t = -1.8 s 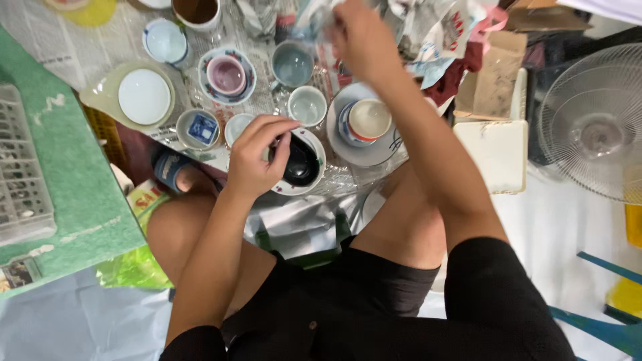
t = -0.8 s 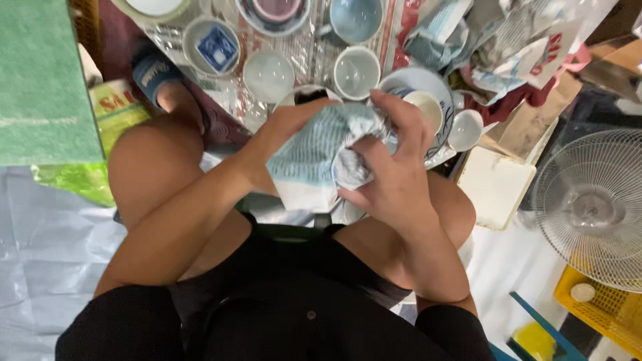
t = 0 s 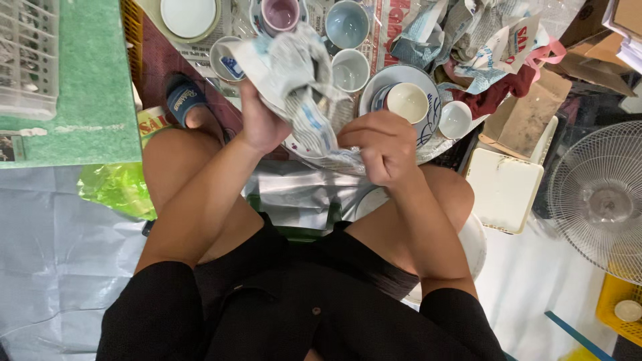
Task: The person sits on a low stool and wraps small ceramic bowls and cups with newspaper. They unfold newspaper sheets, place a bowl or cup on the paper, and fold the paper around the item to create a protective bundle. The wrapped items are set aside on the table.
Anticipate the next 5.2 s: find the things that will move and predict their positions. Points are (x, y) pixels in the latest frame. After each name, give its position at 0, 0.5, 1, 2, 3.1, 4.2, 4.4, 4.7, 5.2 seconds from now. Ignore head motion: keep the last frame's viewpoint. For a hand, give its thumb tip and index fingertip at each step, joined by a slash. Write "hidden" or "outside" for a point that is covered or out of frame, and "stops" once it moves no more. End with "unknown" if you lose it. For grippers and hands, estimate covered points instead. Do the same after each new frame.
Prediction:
newspaper sheet with blue panel: (296, 90) (324, 109) (336, 107) (314, 84) (312, 41) (366, 79) (362, 80) (373, 83) (324, 76)
small tan cup with white interior: hidden hidden hidden (344, 108) outside outside stops
left hand: (249, 73)/(289, 57) (312, 120)/(318, 108) (318, 122)/(327, 101) (300, 116)/(328, 114) (281, 54)/(285, 40) (345, 158)/(348, 57) (339, 156)/(353, 55) (325, 147)/(365, 65) (286, 56)/(286, 60)
right hand: (349, 140)/(344, 129) (339, 121)/(347, 111) (355, 113)/(359, 104) (359, 119)/(374, 96) outside (377, 92)/(411, 58) (374, 120)/(409, 58) (356, 111)/(376, 77) (390, 93)/(419, 64)

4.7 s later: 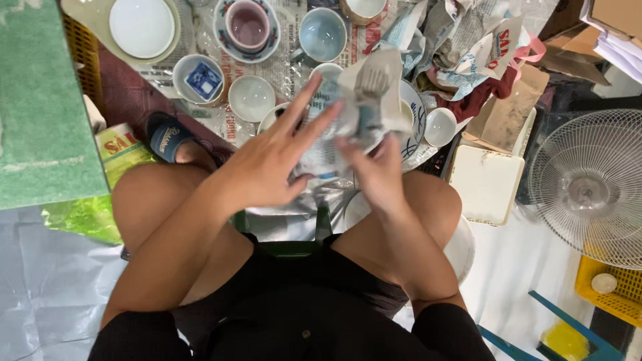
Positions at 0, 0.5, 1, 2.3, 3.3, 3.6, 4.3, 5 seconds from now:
newspaper sheet with blue panel: (351, 115) (299, 110) (339, 117) (311, 195) (312, 168) (330, 163) (315, 137) (331, 155)
left hand: (307, 185)/(340, 105) (254, 98)/(255, 101) (259, 124)/(250, 108) (284, 144)/(289, 137) (261, 106)/(258, 110) (281, 143)/(278, 125) (264, 126)/(264, 119) (238, 130)/(252, 141)
right hand: (336, 144)/(355, 105) (370, 118)/(398, 86) (419, 98)/(423, 90) (357, 154)/(365, 106) (381, 116)/(377, 112) (405, 104)/(403, 95) (378, 125)/(376, 115) (400, 115)/(397, 124)

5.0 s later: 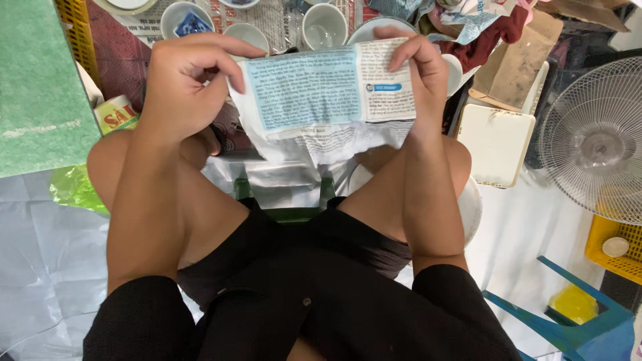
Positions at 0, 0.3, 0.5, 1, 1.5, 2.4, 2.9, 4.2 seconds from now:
newspaper sheet with blue panel: (323, 100) (311, 127) (304, 123) (304, 95) (284, 62) (289, 73) (283, 134) (307, 162)
left hand: (223, 71)/(238, 83) (227, 82)/(244, 95) (227, 74)/(239, 69) (266, 75)/(268, 67) (224, 39)/(235, 48) (186, 23)/(145, 9) (284, 94)/(274, 89) (292, 132)/(302, 116)
right hand: (397, 54)/(394, 65) (384, 74)/(405, 33) (365, 92)/(392, 42) (373, 76)/(414, 45) (329, 97)/(350, 65) (350, 86)/(391, 40) (320, 99)/(321, 66) (372, 80)/(370, 69)

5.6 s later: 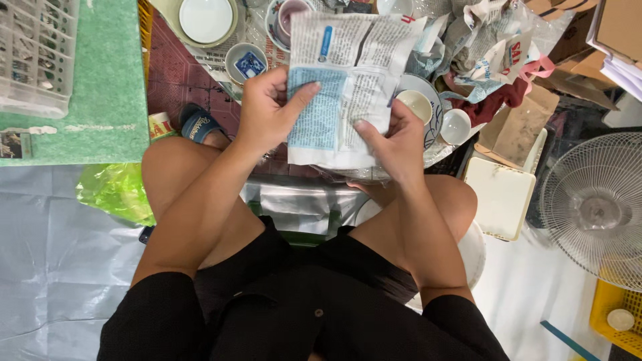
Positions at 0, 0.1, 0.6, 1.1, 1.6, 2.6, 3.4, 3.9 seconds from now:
newspaper sheet with blue panel: (343, 90) (342, 83) (345, 82) (356, 97) (353, 134) (346, 131) (345, 148) (343, 102)
left hand: (316, 89)/(318, 82) (313, 87)/(314, 82) (313, 86)/(314, 86) (321, 103)/(316, 102) (316, 122)/(328, 102) (305, 121)/(327, 101) (323, 126)/(307, 128) (323, 101)/(316, 96)
right hand: (360, 125)/(367, 105) (359, 121)/(361, 110) (378, 107)/(371, 99) (378, 109)/(377, 96) (375, 114)/(384, 92) (366, 121)/(371, 109) (370, 123)/(374, 122) (347, 136)/(353, 105)

